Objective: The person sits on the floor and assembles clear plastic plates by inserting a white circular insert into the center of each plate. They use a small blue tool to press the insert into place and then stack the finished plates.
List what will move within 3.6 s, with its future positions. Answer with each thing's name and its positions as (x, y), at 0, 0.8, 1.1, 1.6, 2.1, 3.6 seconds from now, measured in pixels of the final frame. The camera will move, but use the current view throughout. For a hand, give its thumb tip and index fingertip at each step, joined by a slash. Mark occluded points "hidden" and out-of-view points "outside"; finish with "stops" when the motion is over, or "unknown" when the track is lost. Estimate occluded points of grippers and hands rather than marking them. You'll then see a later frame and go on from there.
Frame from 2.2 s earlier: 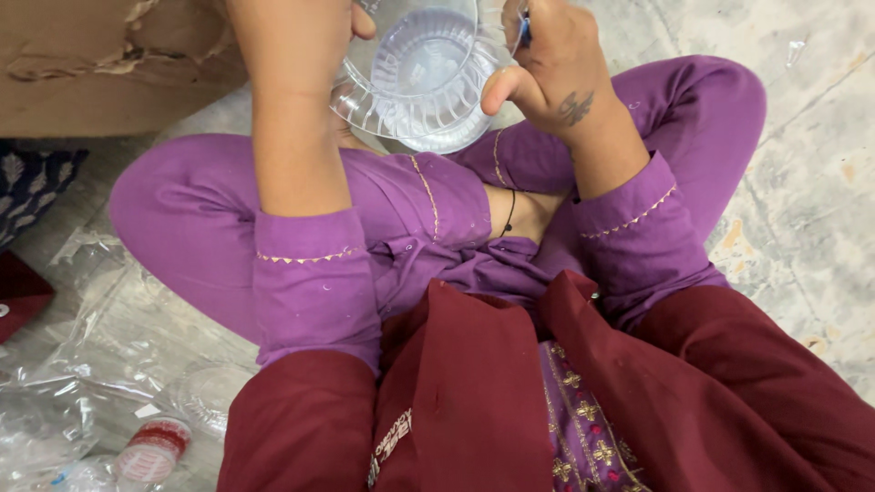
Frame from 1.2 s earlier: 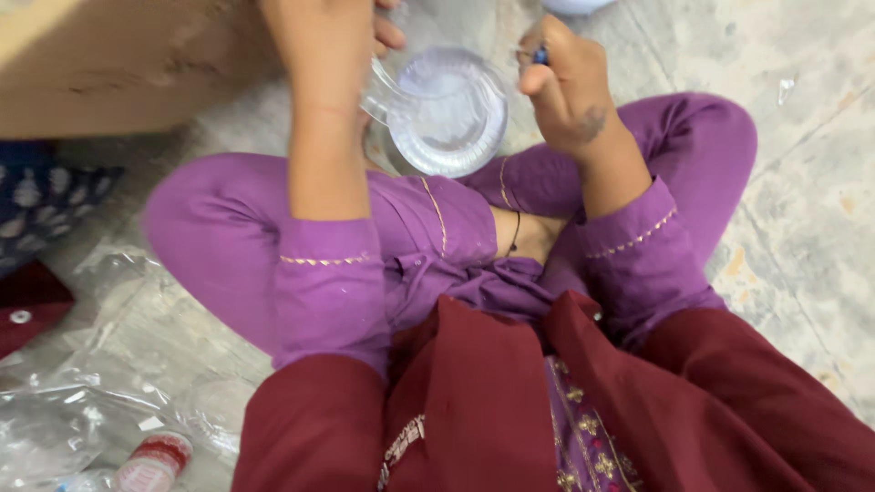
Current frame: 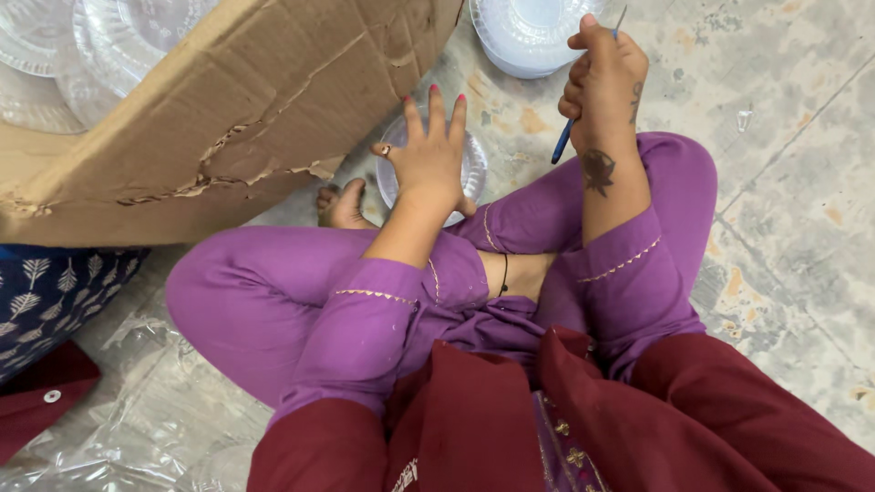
blue-handled blade tool: (585, 93) (572, 81) (582, 77) (598, 74) (553, 100) (587, 85)
clear fluted plastic plate: (431, 164) (484, 81) (491, 71) (511, 54) (530, 47) hidden
clear fluted plastic plate: hidden (434, 166) (434, 166) (434, 166) (435, 170) (504, 60)
left hand: (470, 220)/(461, 95) (414, 70)/(372, 13) (402, 61)/(370, 12) (423, 69)/(406, 26) (439, 148)/(420, 101) (377, 58)/(418, 39)
right hand: (588, 21)/(580, 47) (553, 32)/(547, 40) (576, 22)/(577, 39) (604, 14)/(603, 44) (571, 44)/(574, 52) (597, 29)/(589, 68)

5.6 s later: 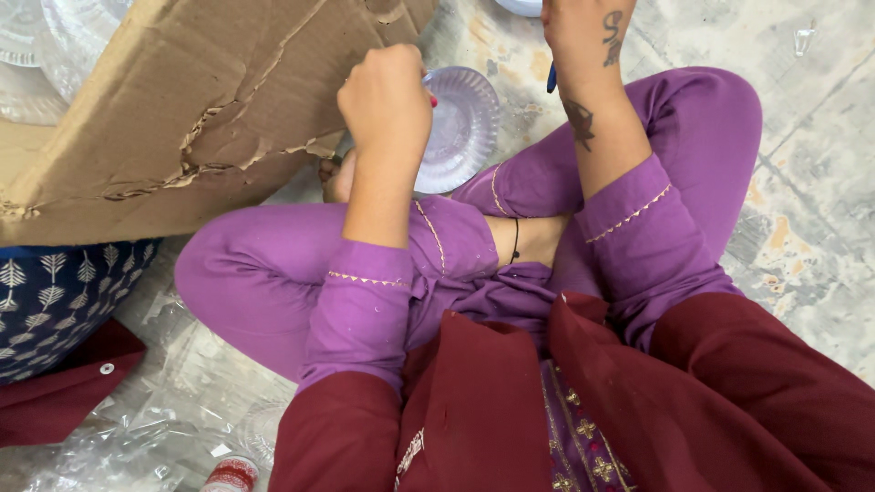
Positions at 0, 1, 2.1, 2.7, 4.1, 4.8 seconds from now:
blue-handled blade tool: (555, 66) (550, 91) (583, 127) (560, 88) (592, 73) (545, 59)
clear fluted plastic plate: (446, 126) (412, 99) (386, 157) (424, 105) outside (415, 123)
left hand: (413, 80)/(412, 78) (349, 107)/(341, 101) (334, 180)/(316, 170) (368, 132)/(370, 125) (534, 171)/(436, 104) (386, 105)/(377, 90)
right hand: outside (506, 114)/(520, 91) (547, 145)/(560, 129) (518, 74)/(509, 71) (584, 17)/outside (540, 31)/(515, 46)

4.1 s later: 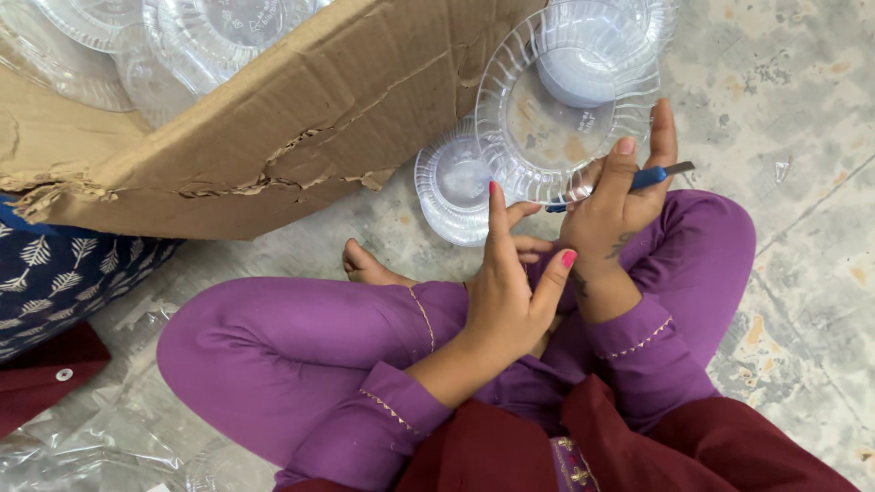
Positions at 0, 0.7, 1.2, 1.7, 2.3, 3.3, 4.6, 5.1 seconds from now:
blue-handled blade tool: (622, 187) (589, 171) (528, 245) (529, 237) (564, 226) (559, 224) (537, 240) (527, 242)
clear fluted plastic plate: (566, 107) (479, 205) (491, 328) (485, 319) (444, 243) (458, 248) (453, 288) (454, 295)
left hand: (567, 261)/(491, 189) (457, 185)/(452, 172) (510, 259)/(509, 242) (496, 240)/(501, 224) (423, 166)/(429, 155) (452, 175)/(451, 160) (459, 212)/(460, 201) (466, 224)/(465, 213)
right hand: (623, 144)/(657, 107) (591, 151)/(563, 154) (538, 246)/(522, 250) (535, 234)/(518, 236) (559, 215)/(536, 225) (564, 211)/(544, 221) (536, 330)/(539, 252) (544, 347)/(539, 254)

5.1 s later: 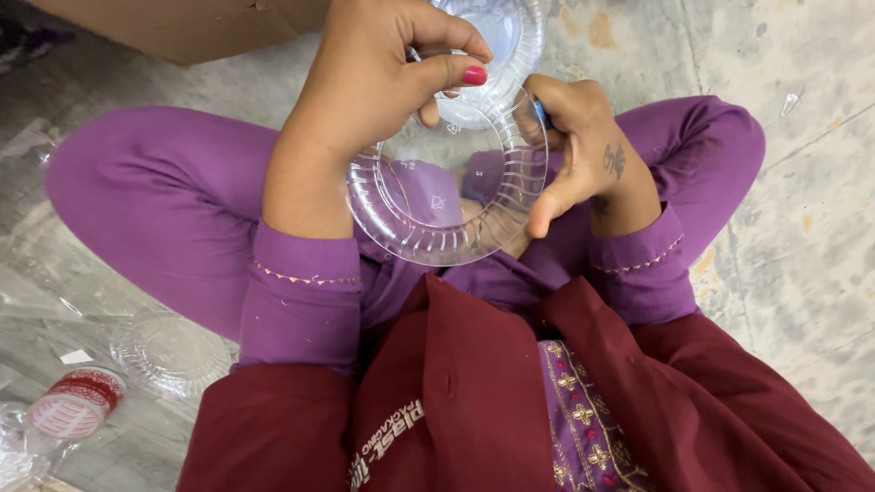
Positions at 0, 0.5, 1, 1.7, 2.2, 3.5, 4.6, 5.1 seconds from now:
blue-handled blade tool: (540, 112) (535, 109) (537, 91) (543, 96) (605, 64) (604, 59) (573, 62) (562, 59)
clear fluted plastic plate: (446, 164) (433, 134) (441, 130) (440, 109) (483, 45) (540, 44) (510, 40) (501, 39)
left hand: (478, 69)/(477, 55) (451, 43)/(455, 28) (456, 36)/(460, 21) (444, 10)/(435, 7) outside (517, 64)/(536, 10) (502, 57)/(519, 9) (505, 48)/(506, 23)
right hand: (537, 233)/(546, 133) (515, 186)/(542, 124) (525, 197)/(533, 106) (530, 153)/(542, 114) (575, 35)/(586, 55) (514, 132)/(591, 36) (508, 98)/(561, 35) (510, 81)/(561, 24)

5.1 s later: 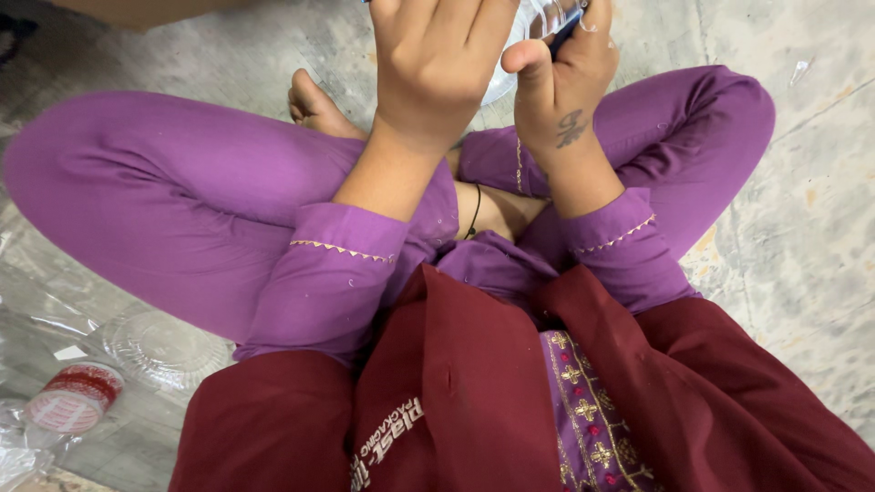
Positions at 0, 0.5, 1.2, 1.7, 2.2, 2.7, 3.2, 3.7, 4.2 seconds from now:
blue-handled blade tool: (565, 30) (552, 28) outside (595, 16) outside (593, 3) outside outside outside
clear fluted plastic plate: (499, 8) (489, 2) outside outside outside outside outside hidden hidden
clear fluted plastic plate: hidden hidden hidden hidden (472, 2) (472, 2) (477, 19) (483, 11) outside
right hand: (510, 55)/outside (506, 34)/(535, 4) outside outside outside outside (501, 5)/outside outside outside

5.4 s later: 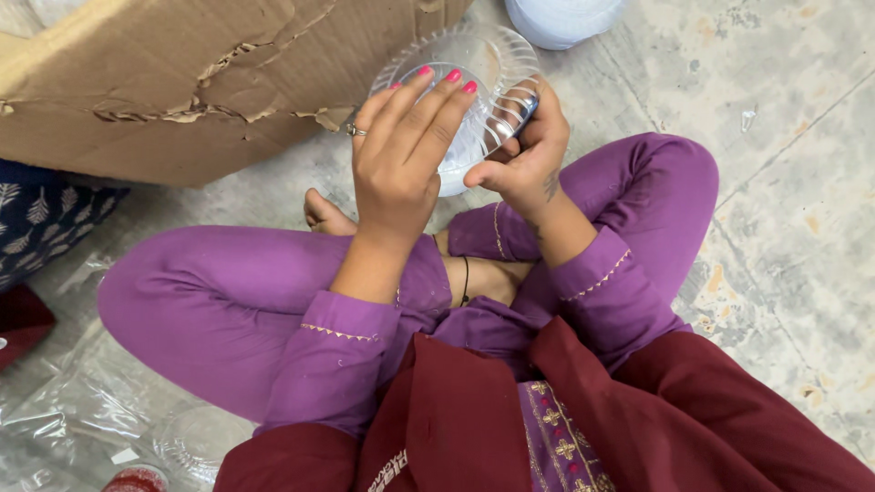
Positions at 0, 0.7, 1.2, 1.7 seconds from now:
blue-handled blade tool: (520, 115) (527, 117) (517, 123) (505, 127)
clear fluted plastic plate: (454, 96) (436, 85) (429, 82) (419, 81)
left hand: (446, 126)/(462, 86) (463, 132)/(476, 94) (458, 129)/(464, 92) (452, 121)/(457, 79)
right hand: (477, 183)/(511, 124) (473, 195)/(508, 98) (463, 185)/(508, 77) (459, 165)/(491, 90)

